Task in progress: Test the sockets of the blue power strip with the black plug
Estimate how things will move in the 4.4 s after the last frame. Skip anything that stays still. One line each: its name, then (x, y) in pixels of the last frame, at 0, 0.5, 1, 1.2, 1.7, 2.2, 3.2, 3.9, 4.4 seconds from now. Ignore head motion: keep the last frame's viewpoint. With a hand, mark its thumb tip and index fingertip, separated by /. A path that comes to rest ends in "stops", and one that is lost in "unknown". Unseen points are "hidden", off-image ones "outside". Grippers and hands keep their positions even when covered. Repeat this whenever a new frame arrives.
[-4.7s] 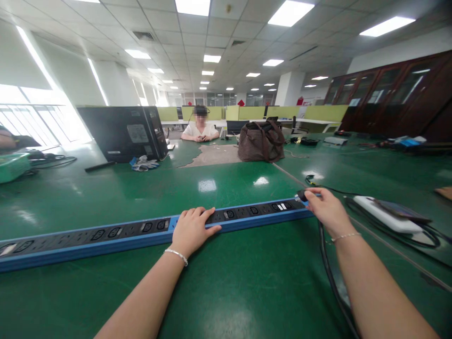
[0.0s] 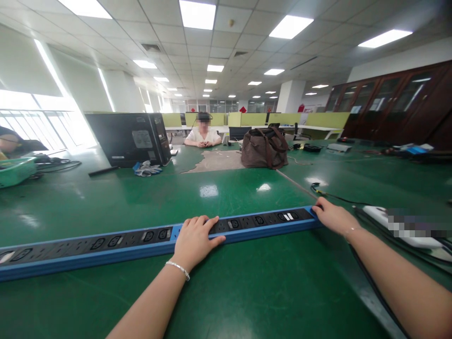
black plug with cord: (319, 208) (320, 207) (322, 207) (322, 206) (324, 207) (309, 208) stops
right hand: (314, 206)/(315, 209) (313, 206)/(315, 209) (314, 205)/(322, 210) (315, 204)/(322, 210) (324, 201)/(329, 211) (309, 204)/(310, 207) (304, 207)/(306, 210) (302, 208)/(308, 211) (303, 208)/(310, 211)

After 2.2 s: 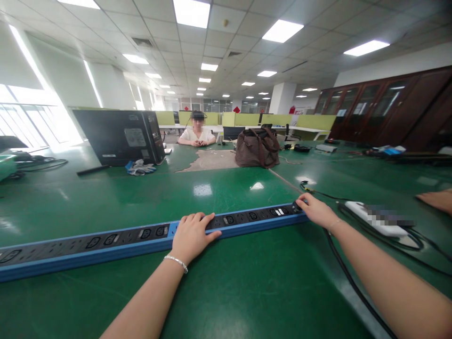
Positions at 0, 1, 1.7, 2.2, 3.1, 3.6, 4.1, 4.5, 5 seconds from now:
black plug with cord: (298, 204) (300, 204) (299, 206) (300, 206) (304, 202) (277, 206) (269, 208) (266, 210) (265, 211)
right hand: (298, 201)/(299, 204) (294, 203)/(295, 206) (292, 204)/(298, 207) (293, 204)/(299, 207) (303, 197)/(303, 207) (276, 200)/(278, 204) (267, 205)/(267, 208) (263, 208)/(264, 210) (263, 208)/(262, 210)

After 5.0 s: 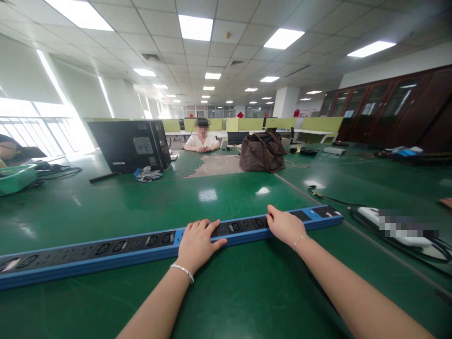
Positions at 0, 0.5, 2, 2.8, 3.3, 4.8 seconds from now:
black plug with cord: (271, 218) (270, 216) (225, 224) (219, 226) (226, 229) (225, 229)
left hand: (225, 239)/(219, 221) (224, 239)/(219, 221) (223, 240)/(215, 222) (219, 238)/(216, 222) (218, 230)/(216, 221) (226, 222)/(221, 221)
right hand: (269, 215)/(269, 216) (269, 215)/(269, 217) (224, 220)/(224, 220) (222, 224)/(221, 223) (233, 216)/(232, 226) (238, 225)/(234, 221)

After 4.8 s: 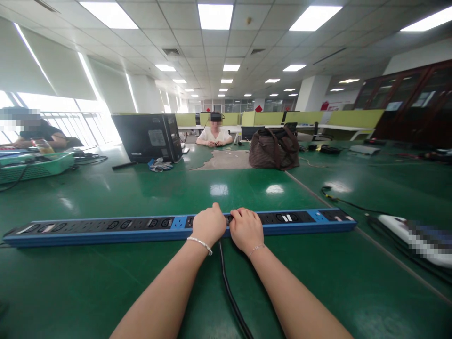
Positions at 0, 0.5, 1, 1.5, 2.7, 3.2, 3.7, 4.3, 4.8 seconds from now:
black plug with cord: (220, 221) (230, 182) (172, 213) (175, 218) stops
left hand: (221, 215)/(217, 213) (233, 182)/(226, 178) (174, 207)/(172, 209) (179, 213)/(176, 216) (183, 216)/(180, 218) stops
right hand: (234, 219)/(231, 215) (235, 219)/(232, 217) (235, 219)/(231, 215) (234, 219)/(232, 214) (235, 219)/(232, 215) (235, 219)/(232, 214) (233, 218)/(230, 213) (214, 230)/(215, 215) (213, 232)/(211, 218)

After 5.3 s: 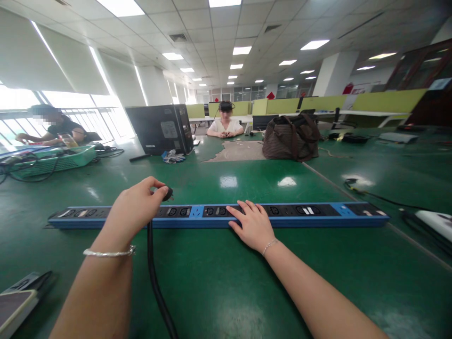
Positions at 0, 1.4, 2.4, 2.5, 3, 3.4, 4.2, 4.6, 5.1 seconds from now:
black plug with cord: (166, 193) (158, 209) (159, 209) (158, 209) (156, 210) (155, 204) (193, 208) (195, 209) (198, 210)
left hand: (165, 188)/(161, 191) (162, 206)/(154, 209) (163, 207)/(155, 210) (163, 206)/(155, 209) (160, 205)/(153, 210) (156, 199)/(148, 210) (194, 205)/(188, 211) (198, 206)/(191, 209) (199, 207)/(192, 208)

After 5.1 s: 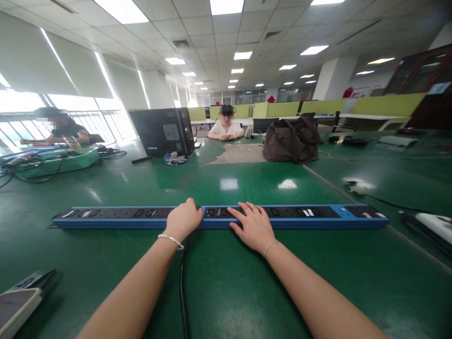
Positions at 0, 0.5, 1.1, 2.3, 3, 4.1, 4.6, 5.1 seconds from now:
black plug with cord: (198, 211) (197, 213) (190, 210) (194, 210) (201, 204) (236, 208) stops
left hand: (200, 208)/(193, 209) (189, 206)/(193, 204) (188, 211)/(193, 209) (191, 207)/(193, 209) (190, 208)/(193, 209) (191, 207)/(192, 208) (191, 207)/(192, 208) (207, 212)/(208, 206)
right hand: (232, 223)/(229, 209) (233, 221)/(231, 210) (192, 214)/(193, 211) (191, 209)/(193, 210) (194, 208)/(195, 201) (233, 209)/(233, 206) stops

